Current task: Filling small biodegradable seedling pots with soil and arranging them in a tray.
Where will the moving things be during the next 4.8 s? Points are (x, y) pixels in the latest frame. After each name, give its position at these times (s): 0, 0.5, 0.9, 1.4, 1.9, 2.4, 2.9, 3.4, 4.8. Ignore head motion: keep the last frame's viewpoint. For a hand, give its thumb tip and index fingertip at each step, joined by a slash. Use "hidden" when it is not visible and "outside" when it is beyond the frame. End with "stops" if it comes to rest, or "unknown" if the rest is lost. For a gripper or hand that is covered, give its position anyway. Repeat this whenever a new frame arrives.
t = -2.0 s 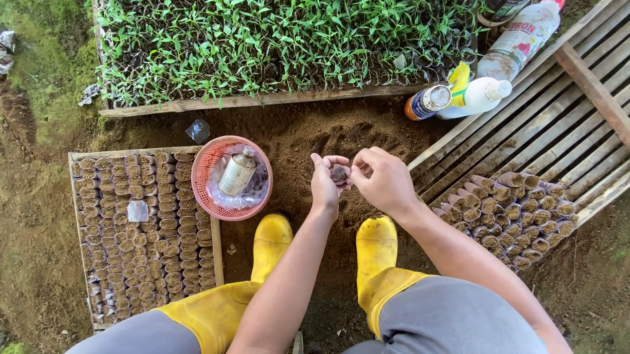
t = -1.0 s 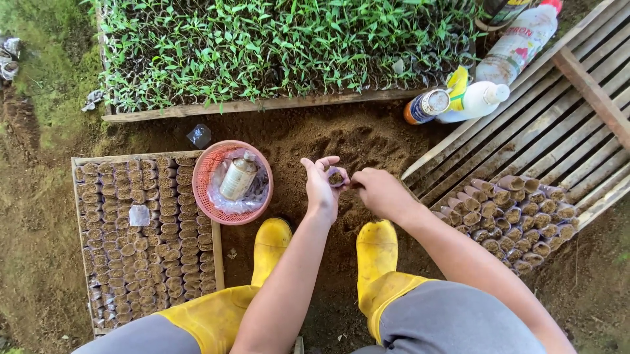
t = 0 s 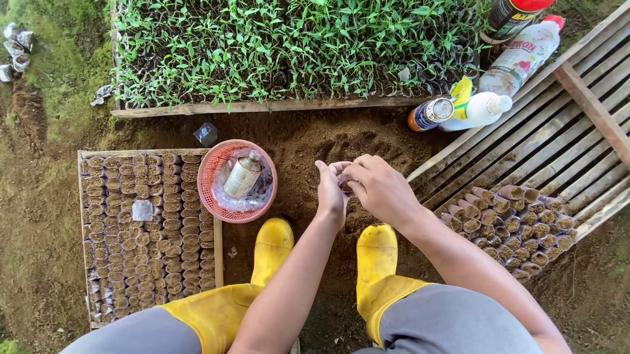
small soil-filled seedling pot: (345, 184) (354, 187) (360, 188) (361, 183) (349, 174) (356, 177) (351, 183) (357, 185) (358, 188)
left hand: (315, 160)/(351, 163) (326, 162)/(362, 169) (337, 163)/(372, 172) (333, 157)/(370, 163) (303, 168)/(343, 155) (367, 178)/(358, 156) (365, 186)/(351, 162) (370, 193)/(361, 164) (378, 190)/(375, 179)
right hand: (350, 183)/(348, 177) (354, 185)/(359, 178) (356, 196)/(364, 185) (368, 186)/(369, 179) (368, 202)/(364, 187) (370, 194)/(370, 192) (367, 180)/(359, 178) (364, 179)/(355, 178) (358, 189)/(362, 177)

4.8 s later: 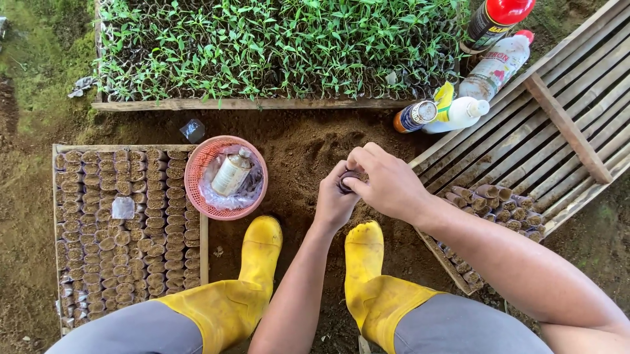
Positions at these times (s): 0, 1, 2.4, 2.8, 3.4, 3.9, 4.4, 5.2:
small soil-filled seedling pot: (348, 182) (344, 182) (334, 179) (330, 175) (336, 175) (345, 176) stops
left hand: (366, 184)/(364, 174) (362, 183)/(358, 176) (352, 168)/(350, 166) (350, 173)/(342, 159) (355, 179)/(347, 158) (362, 175)/(359, 161) (361, 182)/(363, 163) (360, 184)/(362, 169)
right hand: (348, 183)/(352, 171) (344, 187)/(354, 179) (360, 196)/(354, 194) (358, 165)/(354, 161) (342, 165)/(333, 164) (336, 173)/(334, 150) (339, 176)/(337, 151) (341, 182)/(335, 155)

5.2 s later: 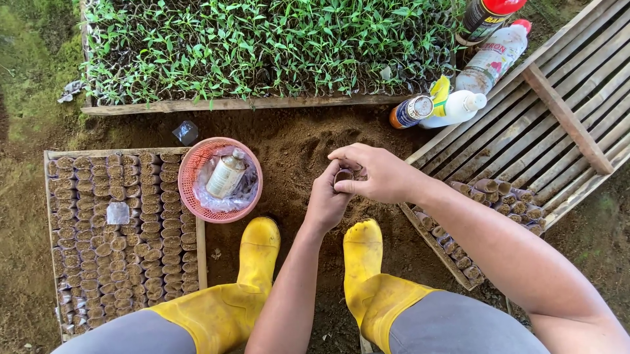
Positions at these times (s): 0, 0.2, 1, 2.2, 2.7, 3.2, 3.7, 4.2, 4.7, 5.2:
small soil-filled seedling pot: (344, 179) (342, 177) (344, 171) (341, 175) (341, 176) (336, 168) (336, 166) (335, 166) (339, 170) (340, 168)
left hand: (355, 185)/(357, 169) (356, 182)/(356, 163) (360, 176)/(352, 161) (361, 177)/(354, 161) (360, 181)/(353, 163) (349, 172)/(342, 154) (348, 173)/(341, 151) (344, 172)/(338, 150) (351, 174)/(347, 150) (351, 175)/(348, 152)
right hand: (335, 184)/(328, 156) (340, 175)/(332, 149) (347, 166)/(342, 145) (345, 175)/(335, 149) (339, 176)/(332, 149) (347, 190)/(348, 170) (358, 185)/(350, 179) (351, 159)/(334, 155) (339, 157)/(337, 141) (344, 152)/(347, 129)

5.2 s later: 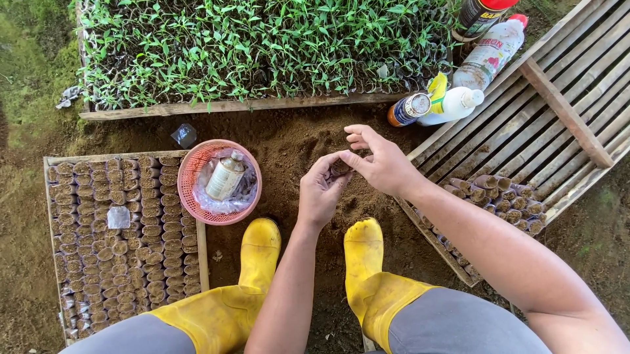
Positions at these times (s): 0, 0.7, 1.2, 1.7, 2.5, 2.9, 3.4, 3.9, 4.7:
left hand: (350, 174)/(346, 152) (356, 176)/(351, 153) (355, 180)/(357, 158) (359, 180)/(355, 160) (363, 181)/(355, 163) (364, 184)/(358, 165) (361, 181)/(354, 163) (353, 177)/(344, 161) (337, 175)/(335, 154)
right hand: (342, 152)/(344, 128) (341, 161)/(340, 136) (338, 174)/(334, 143) (344, 172)/(339, 145) (343, 174)/(337, 151) (341, 174)/(337, 151) (340, 177)/(337, 148) (353, 150)/(352, 158) (353, 166)/(345, 163)

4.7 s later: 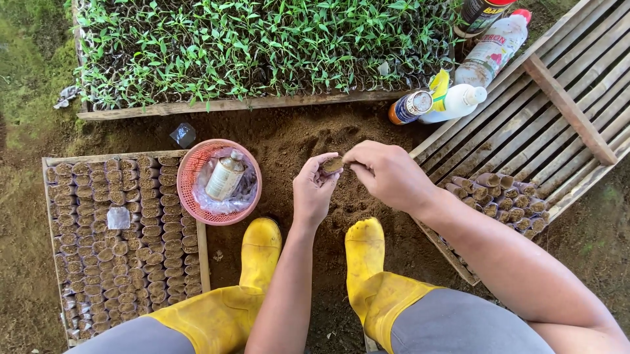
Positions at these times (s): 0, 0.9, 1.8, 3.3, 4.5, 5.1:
small soil-filled seedling pot: (332, 167) (341, 171) (340, 177) (356, 166) (345, 181) (374, 173)
left hand: (337, 174)/(335, 153) (349, 177)/(351, 158) (348, 177)/(353, 159) (351, 190)/(337, 164) (367, 185)/(361, 166) (382, 181)/(376, 162)
right hand: (353, 165)/(345, 162) (347, 159)/(348, 139) (339, 175)/(334, 151) (356, 164)/(356, 142) (349, 177)/(347, 154) (397, 168)/(389, 156)

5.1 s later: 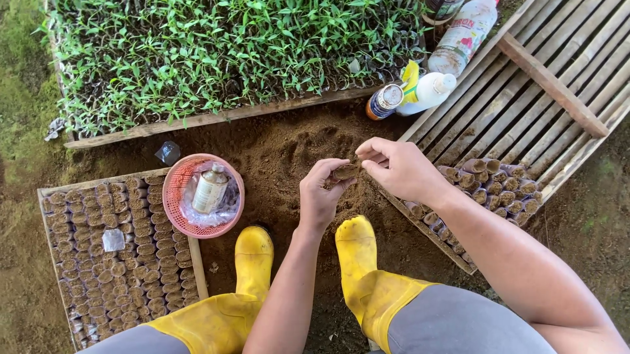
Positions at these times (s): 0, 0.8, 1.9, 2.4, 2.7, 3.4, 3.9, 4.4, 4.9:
small soil-filled seedling pot: (345, 172) (419, 159) (466, 160) (466, 167) (470, 167) stops
left hand: (356, 179)/(348, 161) (430, 168)/(426, 150) (443, 161)/(448, 148) (454, 155)/(456, 158) (459, 156)/(463, 160) (463, 161)/(461, 159) (460, 161)/(461, 160) stops
right hand: (367, 165)/(358, 154) (433, 159)/(434, 156) (474, 166)/(472, 167) (466, 171)/(467, 172) (468, 172)/(468, 173) (478, 167)/(465, 155) (489, 172)/(479, 160) (476, 170)/(481, 161) (486, 166)/(486, 160)

